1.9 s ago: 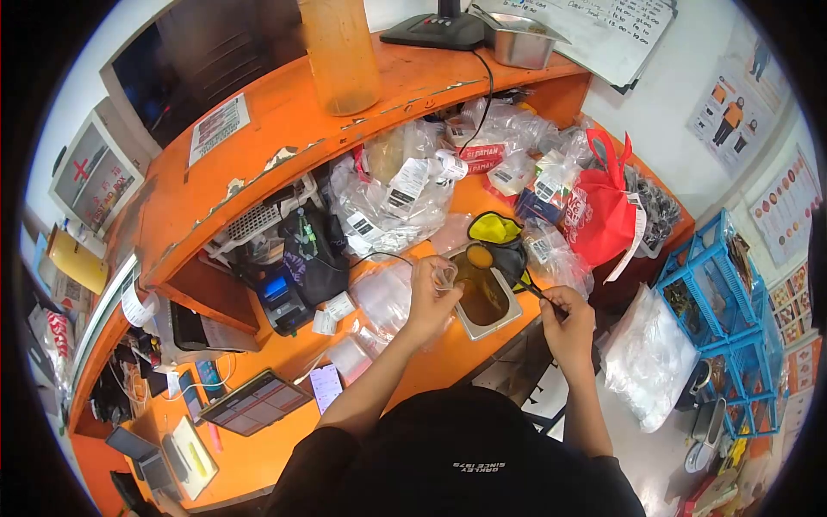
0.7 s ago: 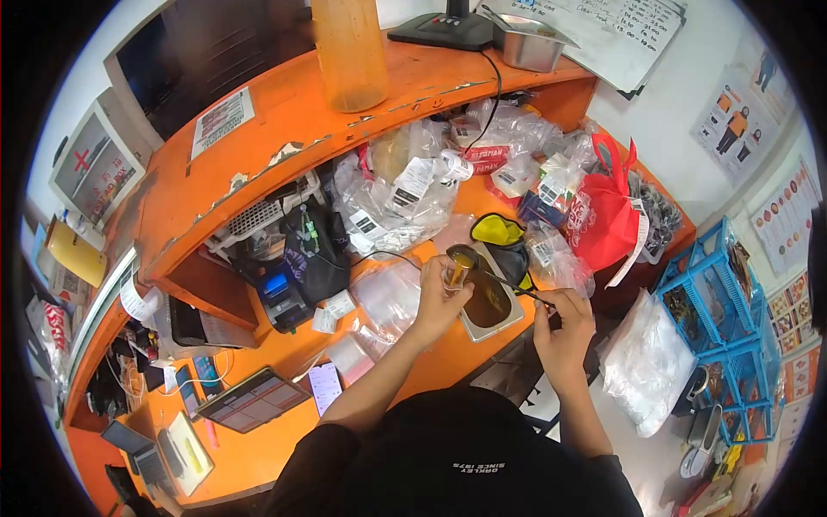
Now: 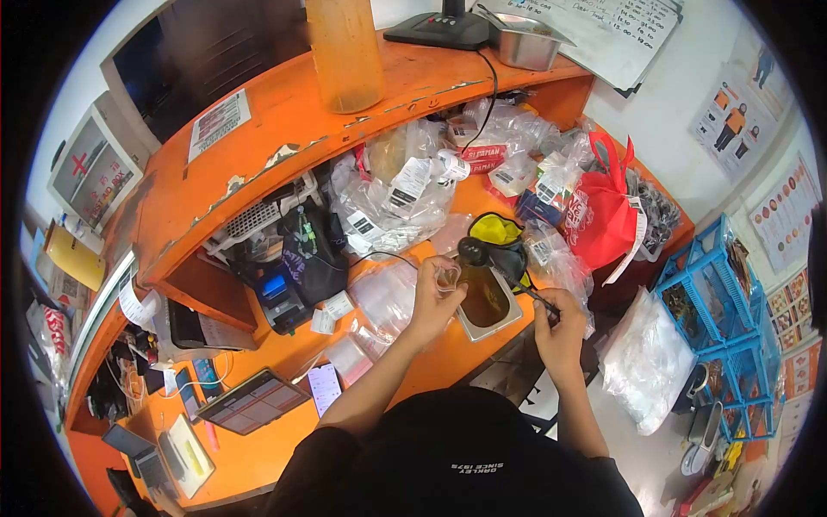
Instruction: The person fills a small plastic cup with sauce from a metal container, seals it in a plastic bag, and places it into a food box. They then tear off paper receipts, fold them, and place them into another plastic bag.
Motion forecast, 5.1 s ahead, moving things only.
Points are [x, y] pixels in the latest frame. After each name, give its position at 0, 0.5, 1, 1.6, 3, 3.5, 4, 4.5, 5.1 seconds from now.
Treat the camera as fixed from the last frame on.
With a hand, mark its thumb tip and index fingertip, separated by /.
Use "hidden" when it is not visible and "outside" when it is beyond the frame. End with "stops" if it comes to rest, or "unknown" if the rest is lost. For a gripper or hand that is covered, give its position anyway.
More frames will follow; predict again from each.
small black ladle: [509, 278] hidden hidden hidden [483, 291] stops
small clear sauce bag: [446, 279] [473, 307] [468, 314] [472, 326] [622, 381] hidden hidden hidden hidden
empty clear plastic wrapper: [368, 339] [368, 339] [368, 339] [368, 339] hidden hidden [430, 337] [434, 350] [390, 157]
left hand: [465, 284]/[452, 263] [494, 314]/[458, 277] [455, 292]/[456, 282] [467, 310]/[473, 305] [388, 351]/[383, 346] [367, 333]/[361, 335] [422, 338]/[406, 332] [416, 345]/[419, 327] [402, 176]/[387, 169]
right hand: [540, 302]/[540, 294] [479, 315]/[479, 289] [481, 301]/[476, 299] [475, 315]/[476, 310] [635, 383]/[639, 382] [640, 329]/[645, 325] [445, 333]/[442, 337] [458, 329]/[459, 334] [481, 316]/[476, 317]

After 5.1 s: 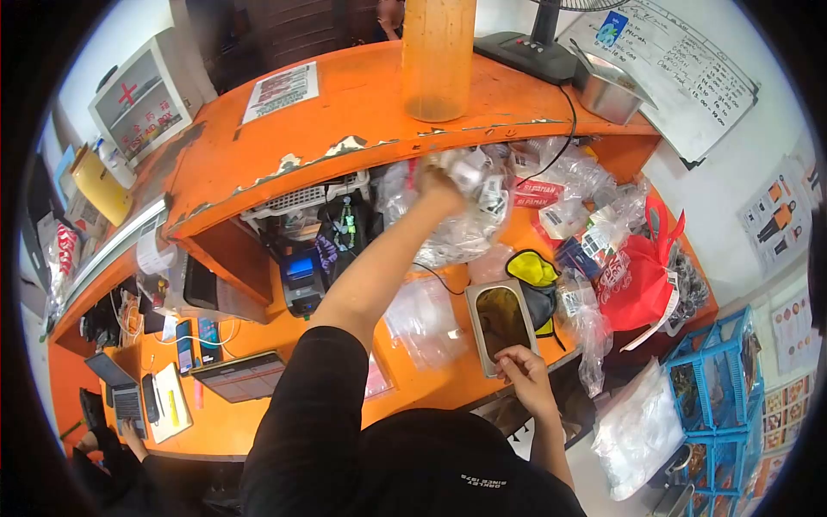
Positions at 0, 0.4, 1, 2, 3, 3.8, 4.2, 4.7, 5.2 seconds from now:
empty clear plastic wrapper: [448, 171] [419, 179] hidden hidden hidden hidden hidden hidden hidden
large clear pack of plastic bags: [424, 322] [424, 322] [424, 322] [424, 322] [424, 322] [424, 373] [432, 367] [429, 348] [412, 349]
stack of small red-striped zip bags: hidden hidden hidden hidden hidden [402, 312] [405, 313] [376, 270] [406, 336]
left hand: [458, 195]/[445, 183] [418, 194]/[409, 187] [385, 336]/[376, 327] [402, 306]/[389, 281] [405, 312]/[393, 287] [407, 310]/[403, 296] [396, 299]/[395, 283] [364, 272]/[378, 255] [397, 338]/[405, 318]
right hand: [502, 356]/[497, 355] [501, 360]/[495, 359] [485, 388]/[480, 387] [464, 393]/[462, 389] [459, 390]/[458, 387] [436, 370]/[442, 367] [440, 348]/[440, 341] [439, 330]/[439, 328] [405, 352]/[413, 324]

